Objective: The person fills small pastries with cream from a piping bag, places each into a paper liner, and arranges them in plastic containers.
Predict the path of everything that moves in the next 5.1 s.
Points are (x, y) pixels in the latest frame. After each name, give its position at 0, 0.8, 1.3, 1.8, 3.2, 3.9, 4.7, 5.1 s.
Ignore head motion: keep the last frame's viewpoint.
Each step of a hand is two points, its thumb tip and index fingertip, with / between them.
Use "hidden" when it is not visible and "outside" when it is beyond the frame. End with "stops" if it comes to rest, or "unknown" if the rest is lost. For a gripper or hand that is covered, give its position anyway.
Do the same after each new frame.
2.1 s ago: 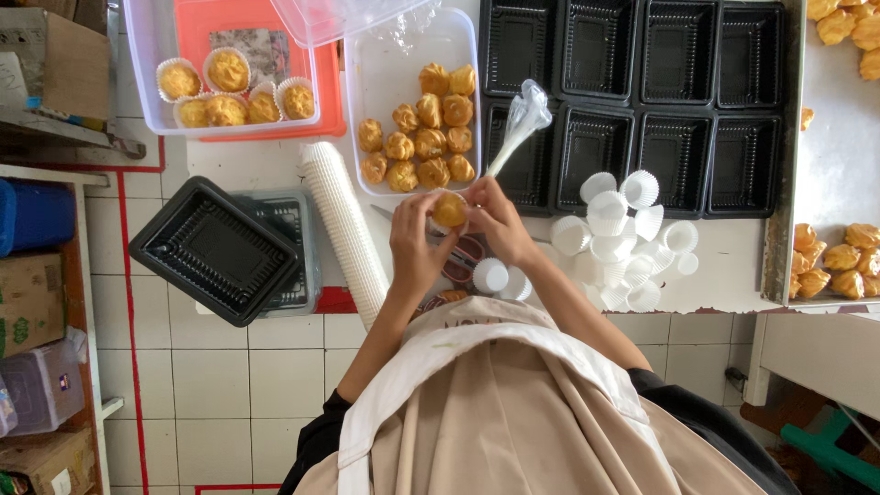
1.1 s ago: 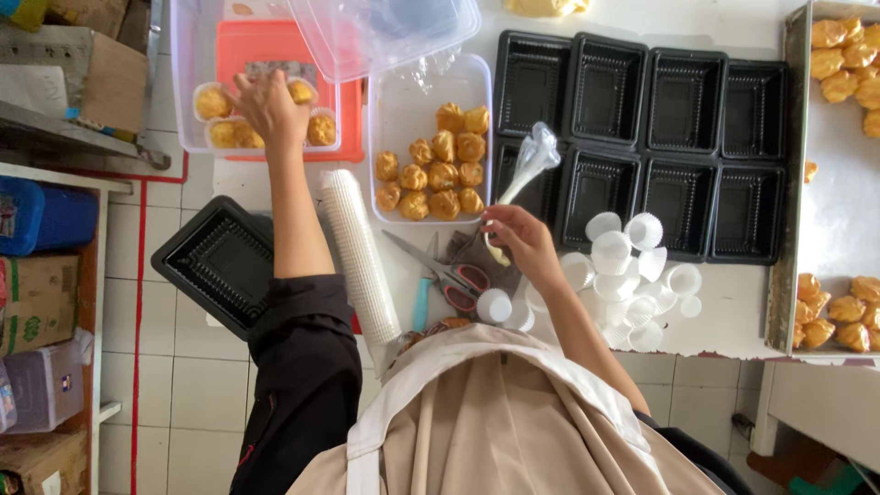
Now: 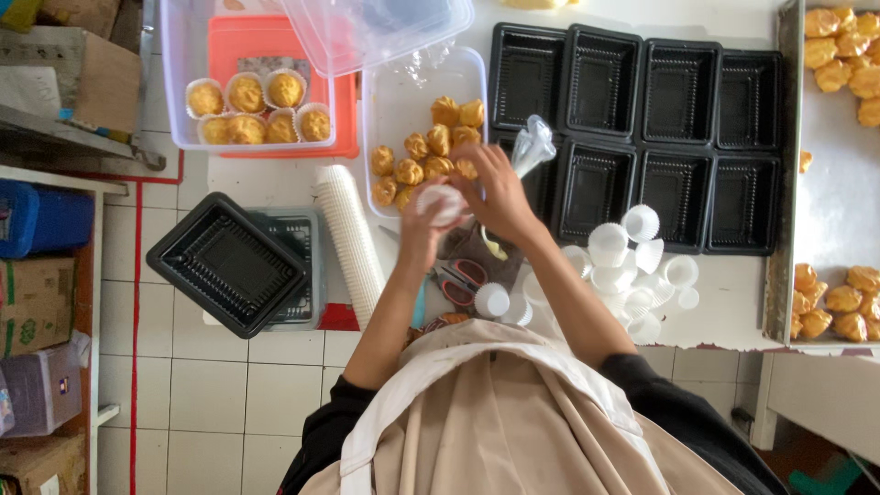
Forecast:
golden cream puff: (417, 144) (386, 189) (376, 189) (274, 68) (316, 101) stops
golden cream puff: (382, 159) (382, 159) (382, 159) (382, 159) (382, 159) (382, 159) (382, 159) (382, 138)
white paper liner: (440, 205) (387, 201) (375, 196) hidden (316, 99) stops
white paper liner: (608, 243) (608, 243) (608, 243) hidden hidden (620, 229) (376, 211) (344, 201)
left hand: (443, 198)/(440, 178) (362, 192)/(383, 178) (353, 177)/(363, 167) (308, 91)/(281, 63) (406, 183)/(407, 180) (399, 188)/(401, 186) (355, 187)/(381, 174) (319, 194)/(337, 173)
right hand: (458, 176)/(456, 157) (386, 204)/(399, 181) (369, 201)/(369, 172) (278, 77)/(261, 55) (565, 221)/(577, 189) (633, 220)/(647, 204) (399, 159)/(400, 122) (377, 156)/(386, 122)

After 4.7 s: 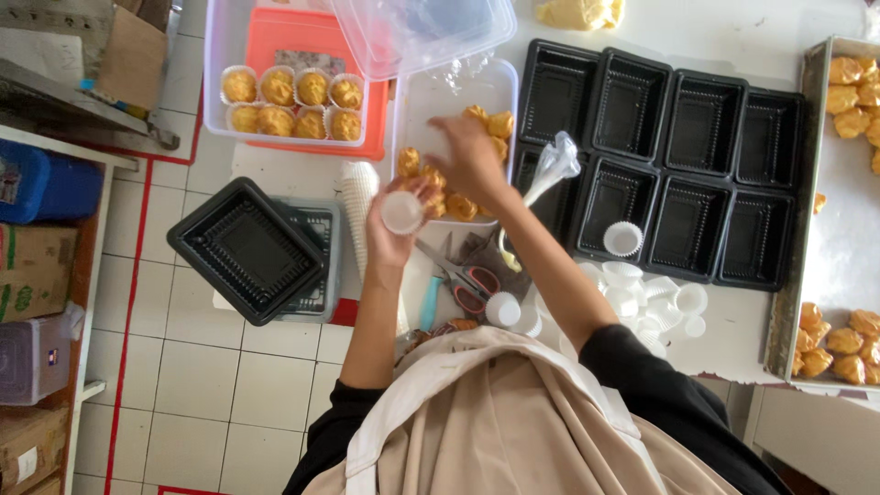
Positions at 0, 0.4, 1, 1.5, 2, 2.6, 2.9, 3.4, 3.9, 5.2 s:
golden cream puff: (408, 161) (414, 138) (368, 201) (332, 122) (268, 42) (250, 46) stops
golden cream puff: (432, 175) (432, 175) (432, 175) (432, 175) (432, 175) (432, 175) (432, 175) (442, 171) (493, 206) (317, 15)
white paper liner: (401, 212) (369, 197) (364, 198) (331, 124) (267, 41) (250, 45) stops
white paper liner: (623, 239) (623, 239) (623, 239) (623, 239) (623, 239) (623, 239) (629, 235) (634, 232) (511, 240) (318, 12)
left hand: (380, 184)/(407, 173) (344, 187)/(363, 167) (332, 185)/(358, 165) (294, 190)/(313, 153) (327, 197)/(334, 169) (421, 200)/(425, 194) (449, 186)/(436, 156) (445, 186)/(432, 160) (486, 225)/(474, 190) (334, 23)/(317, 5)
right hand: (428, 160)/(433, 123) (406, 155)/(419, 122) (369, 227)/(353, 196) (333, 138)/(318, 117) (273, 50)/(273, 24) (467, 147)/(467, 119) (587, 184)/(599, 159) (645, 225)/(649, 221) (515, 190)/(522, 193) (520, 187)/(514, 160)

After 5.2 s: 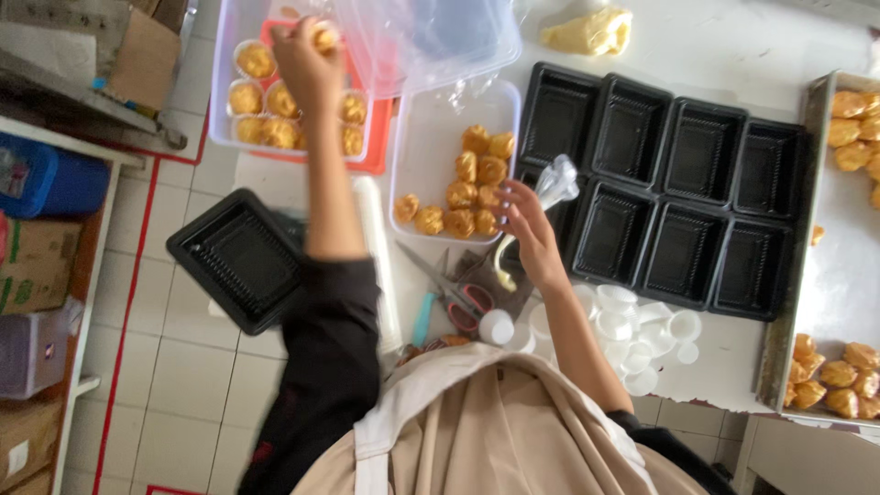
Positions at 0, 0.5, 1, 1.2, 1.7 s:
golden cream puff: (325, 39) (319, 48) (311, 61) (307, 68) (307, 68)
white paper liner: (325, 37) (318, 47) (310, 60) (306, 67) (306, 67)
left hand: (340, 46)/(325, 29) (310, 85)/(300, 77) unknown
right hand: (514, 208)/(509, 182) (521, 228)/(522, 203) (542, 280)/(545, 260) (568, 293)/(578, 274) (587, 298)/(584, 282)

